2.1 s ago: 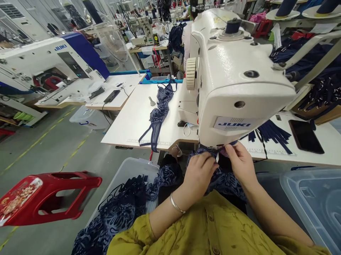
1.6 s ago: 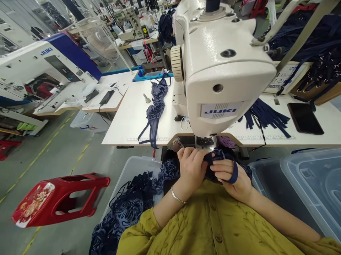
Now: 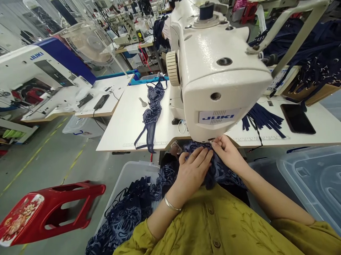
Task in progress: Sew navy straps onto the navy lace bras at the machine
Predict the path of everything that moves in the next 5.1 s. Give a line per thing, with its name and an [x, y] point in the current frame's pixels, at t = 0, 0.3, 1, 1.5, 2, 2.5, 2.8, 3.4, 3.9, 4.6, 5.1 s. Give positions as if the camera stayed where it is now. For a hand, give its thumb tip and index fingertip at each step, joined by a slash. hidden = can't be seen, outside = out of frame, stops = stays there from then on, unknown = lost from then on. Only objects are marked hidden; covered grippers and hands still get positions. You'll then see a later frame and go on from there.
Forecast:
navy lace bra: [214, 169] [215, 169] [217, 169] [220, 164] [218, 163] [200, 156] [207, 164] [209, 163] [211, 164] [209, 165] [208, 165]
left hand: [208, 163]/[213, 152] [209, 159]/[210, 147] [209, 158]/[209, 147] [213, 159]/[210, 147] [208, 169]/[206, 153] [188, 160]/[197, 148] [199, 163]/[210, 151] [196, 163]/[205, 154] [195, 162]/[208, 150] stops
right hand: [212, 143]/[214, 144] [212, 140]/[214, 138] [213, 140]/[215, 142] [243, 144]/[246, 146] [249, 144]/[257, 152] [207, 144]/[210, 140] [212, 145]/[212, 139] [214, 145]/[209, 139] [215, 145]/[206, 138] [212, 142]/[207, 145] [212, 143]/[207, 144]

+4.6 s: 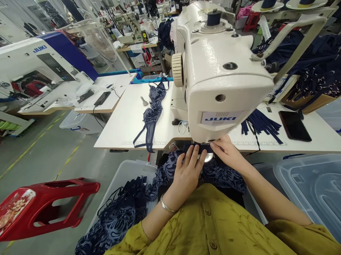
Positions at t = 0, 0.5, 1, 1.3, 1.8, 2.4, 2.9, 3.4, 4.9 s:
navy lace bra: [207, 166] [206, 166] [205, 167] [207, 167] [211, 173] [216, 185] [213, 172] [216, 173] [205, 178]
left hand: [196, 164]/[205, 151] [195, 165]/[205, 151] [191, 165]/[203, 152] [193, 165]/[205, 152] [196, 178]/[214, 169] [204, 185]/[193, 185] [144, 178]/[142, 188] [120, 177]/[117, 179] [200, 169]/[202, 165]
right hand: [211, 144]/[206, 147] [212, 144]/[206, 146] [211, 144]/[207, 146] [213, 144]/[212, 141] [216, 160]/[216, 161] [249, 171]/[241, 173] [305, 123]/[300, 125] [298, 130]/[296, 130] [210, 166]/[200, 158]

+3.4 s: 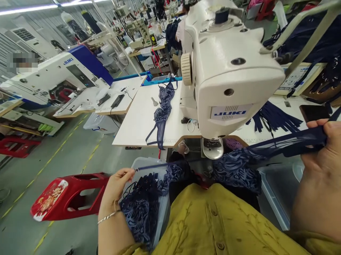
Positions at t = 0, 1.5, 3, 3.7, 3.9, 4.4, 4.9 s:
navy lace bra: [226, 169] [216, 174] [218, 173] [223, 173] [224, 173] [226, 175] [223, 171]
left hand: [136, 170]/[133, 172] [210, 165]/[212, 161] [215, 171]/[213, 163] [221, 175]/[225, 176] [221, 174]/[223, 173] [223, 176]/[223, 166] [222, 169]/[220, 165]
right hand: [321, 124]/[318, 124] [220, 162]/[210, 154] [217, 166]/[213, 165] [223, 167]/[214, 167] [222, 170]/[220, 168] [230, 173]/[228, 178] [225, 161]/[222, 162]

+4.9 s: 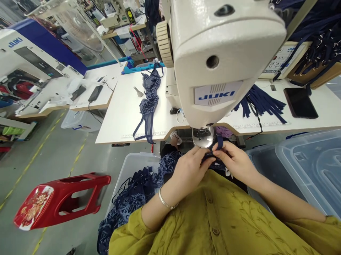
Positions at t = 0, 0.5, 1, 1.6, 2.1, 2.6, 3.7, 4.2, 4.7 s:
navy lace bra: [213, 159] [210, 155] [213, 155] [217, 155] [218, 154] [218, 155] [212, 164] [185, 159] [167, 170]
left hand: [212, 158]/[210, 154] [204, 150]/[209, 142] [204, 150]/[211, 141] [208, 145]/[208, 133] [208, 145]/[208, 132] [207, 145]/[206, 134] [198, 158]/[190, 146] [156, 162]/[154, 158] unknown
right hand: [214, 150]/[212, 151] [205, 135]/[210, 131] [210, 126]/[209, 125] [206, 120]/[204, 119] [207, 121]/[204, 120] [206, 122]/[202, 119] [227, 166]/[221, 169] [226, 159]/[226, 161] [211, 158]/[213, 157]

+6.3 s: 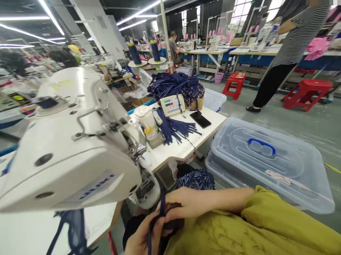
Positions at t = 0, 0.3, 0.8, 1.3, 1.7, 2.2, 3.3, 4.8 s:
navy lace bra: [184, 195] [167, 208] [167, 206] [166, 208] [166, 207] [167, 205] [165, 209] [171, 223]
left hand: [160, 215]/[162, 209] [154, 212]/[163, 216] [153, 212]/[155, 193] [156, 211]/[151, 193] [156, 209]/[151, 193] [156, 208]/[150, 192] [156, 208]/[150, 195] [151, 223]/[155, 203]
right hand: [165, 223]/[157, 217] [158, 189]/[167, 189] [159, 181]/[157, 178] [154, 183]/[145, 183] [153, 182]/[147, 184] [153, 182]/[153, 187] [154, 180]/[150, 179] [153, 195]/[147, 201]

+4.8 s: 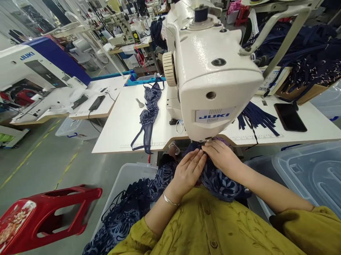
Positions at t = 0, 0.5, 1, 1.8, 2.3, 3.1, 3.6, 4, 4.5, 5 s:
navy lace bra: [216, 181] [219, 175] [217, 173] [214, 167] [217, 167] [222, 169] [223, 168] [222, 169] [220, 171] [217, 170]
navy strap: hidden hidden hidden hidden hidden hidden [248, 121] [240, 116] [229, 139] [223, 134]
left hand: [199, 168]/[207, 158] [198, 164]/[206, 152] [194, 160]/[203, 149] [187, 161]/[203, 148] [191, 160]/[204, 148] [216, 176]/[208, 147] [213, 158]/[209, 147] [212, 157]/[208, 146] [208, 160]/[210, 155] [201, 165]/[210, 155]
right hand: [208, 152]/[200, 152] [211, 139]/[211, 140] [209, 138]/[211, 139] [224, 130]/[223, 131] [234, 112]/[235, 114] [240, 123]/[242, 124] [249, 123]/[247, 127] [234, 124]/[237, 125] [227, 134]/[219, 139] [210, 142]/[208, 141]

